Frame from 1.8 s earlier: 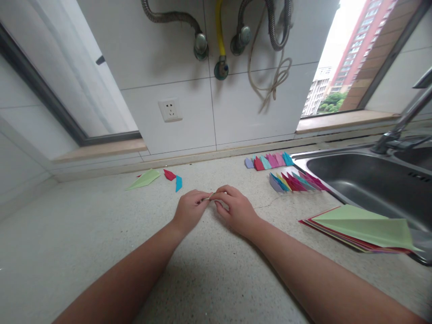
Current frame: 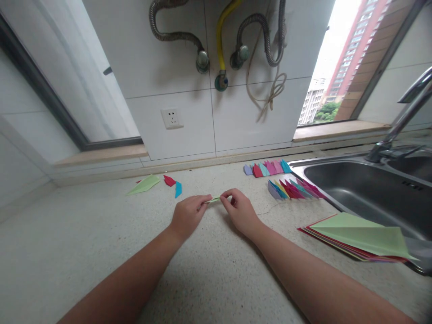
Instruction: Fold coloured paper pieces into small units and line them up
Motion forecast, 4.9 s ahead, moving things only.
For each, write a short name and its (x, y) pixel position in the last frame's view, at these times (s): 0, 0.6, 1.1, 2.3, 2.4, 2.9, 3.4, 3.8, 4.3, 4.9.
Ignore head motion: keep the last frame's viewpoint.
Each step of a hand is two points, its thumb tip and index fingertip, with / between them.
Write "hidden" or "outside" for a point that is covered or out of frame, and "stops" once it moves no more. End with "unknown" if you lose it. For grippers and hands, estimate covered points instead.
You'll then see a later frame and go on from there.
small light green folded paper unit: (214, 201) (216, 201) (216, 196) (248, 181) (261, 182) (269, 193) stops
left hand: (207, 204)/(213, 199) (204, 204)/(214, 198) (204, 195)/(206, 193) (200, 195)/(204, 197) (201, 196)/(205, 198) (203, 198)/(207, 200) stops
right hand: (223, 198)/(222, 199) (226, 193)/(225, 189) (228, 192)/(226, 192) (260, 195)/(261, 198) (272, 194)/(273, 198) (279, 202)/(282, 205) (280, 200)/(283, 203) (280, 201)/(285, 202) (245, 199)/(245, 199) (210, 213)/(208, 216)

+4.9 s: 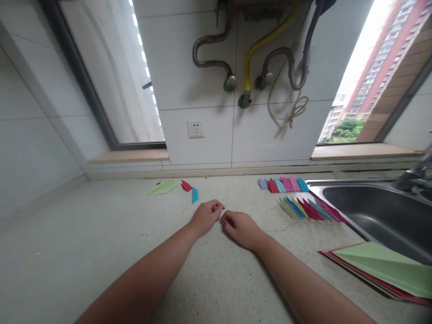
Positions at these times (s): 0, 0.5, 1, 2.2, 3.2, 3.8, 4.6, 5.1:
small red folded paper unit: (186, 186) (186, 186) (188, 186) (219, 201) (222, 210) stops
left hand: (223, 207)/(225, 211) (197, 191)/(199, 193) (186, 187)/(187, 183) (214, 208)/(220, 200) (220, 212)/(223, 210) stops
right hand: (227, 223)/(225, 226) (232, 214)/(229, 218) (231, 218)/(227, 221) (232, 209)/(228, 208) (229, 214)/(225, 213) (229, 214)/(226, 210) (229, 215)/(228, 214) (229, 214)/(229, 213)

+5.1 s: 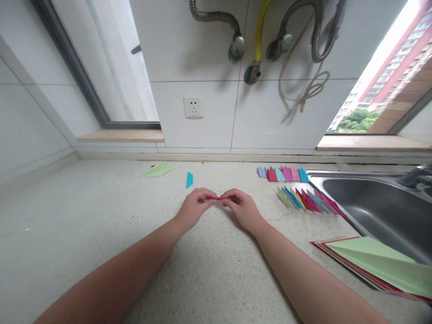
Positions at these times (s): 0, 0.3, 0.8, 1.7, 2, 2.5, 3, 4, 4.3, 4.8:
small red folded paper unit: (217, 198) (218, 201) (218, 199) (217, 200) (217, 204) (218, 207) (218, 210) (219, 210) (216, 203) (214, 205)

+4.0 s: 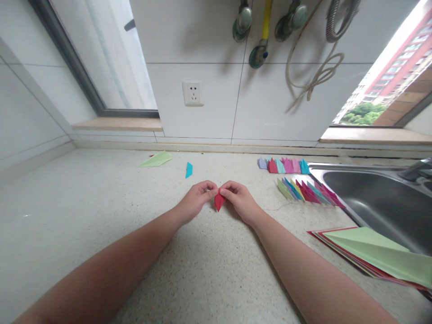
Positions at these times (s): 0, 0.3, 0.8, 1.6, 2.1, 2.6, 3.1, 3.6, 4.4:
small red folded paper unit: (219, 200) (216, 193) (214, 195) (213, 197) (214, 189) (216, 193) (219, 185) (221, 190) (220, 190)
left hand: (218, 190)/(217, 193) (213, 184)/(212, 186) (218, 190)/(217, 189) (217, 189)/(215, 190) (215, 187)/(214, 185) (217, 189)/(217, 189) (217, 189)/(216, 188) (218, 193)/(218, 195) (218, 192)/(221, 196)

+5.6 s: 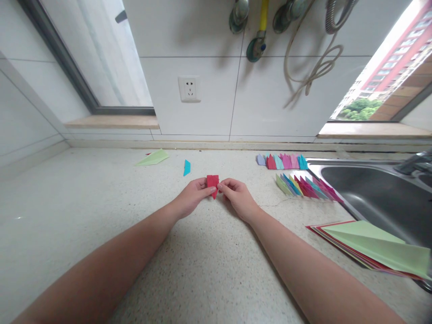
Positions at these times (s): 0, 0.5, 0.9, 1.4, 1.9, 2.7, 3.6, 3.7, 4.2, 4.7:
small red folded paper unit: (213, 184) (213, 186) (215, 188) (211, 181) (213, 180) (215, 182) (214, 185) (213, 187) (215, 190) (215, 193)
left hand: (216, 188)/(219, 184) (216, 187)/(222, 191) (218, 189)/(223, 192) (213, 183)/(215, 181) (217, 189)/(219, 185) (211, 183)/(213, 180) (212, 183)/(213, 187) (215, 185)/(214, 189) (217, 188)/(216, 190) (218, 190)/(218, 193)

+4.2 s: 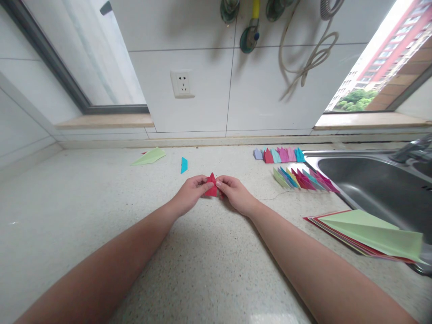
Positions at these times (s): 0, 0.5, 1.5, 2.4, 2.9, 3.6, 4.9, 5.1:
small red folded paper unit: (212, 186) (213, 189) (212, 193) (209, 186) (214, 177) (211, 171) (250, 150) (261, 151)
left hand: (214, 184)/(214, 186) (215, 186)/(216, 189) (214, 186)/(213, 189) (210, 179)/(210, 179) (211, 180)/(213, 179) (210, 177)/(212, 177) (253, 157)/(249, 158) (260, 157)/(257, 159)
right hand: (215, 182)/(216, 189) (216, 185)/(216, 191) (214, 185)/(215, 189) (213, 186)/(215, 188) (220, 177)/(219, 181) (214, 184)/(211, 181) (266, 159)/(257, 161) (268, 160)/(260, 163)

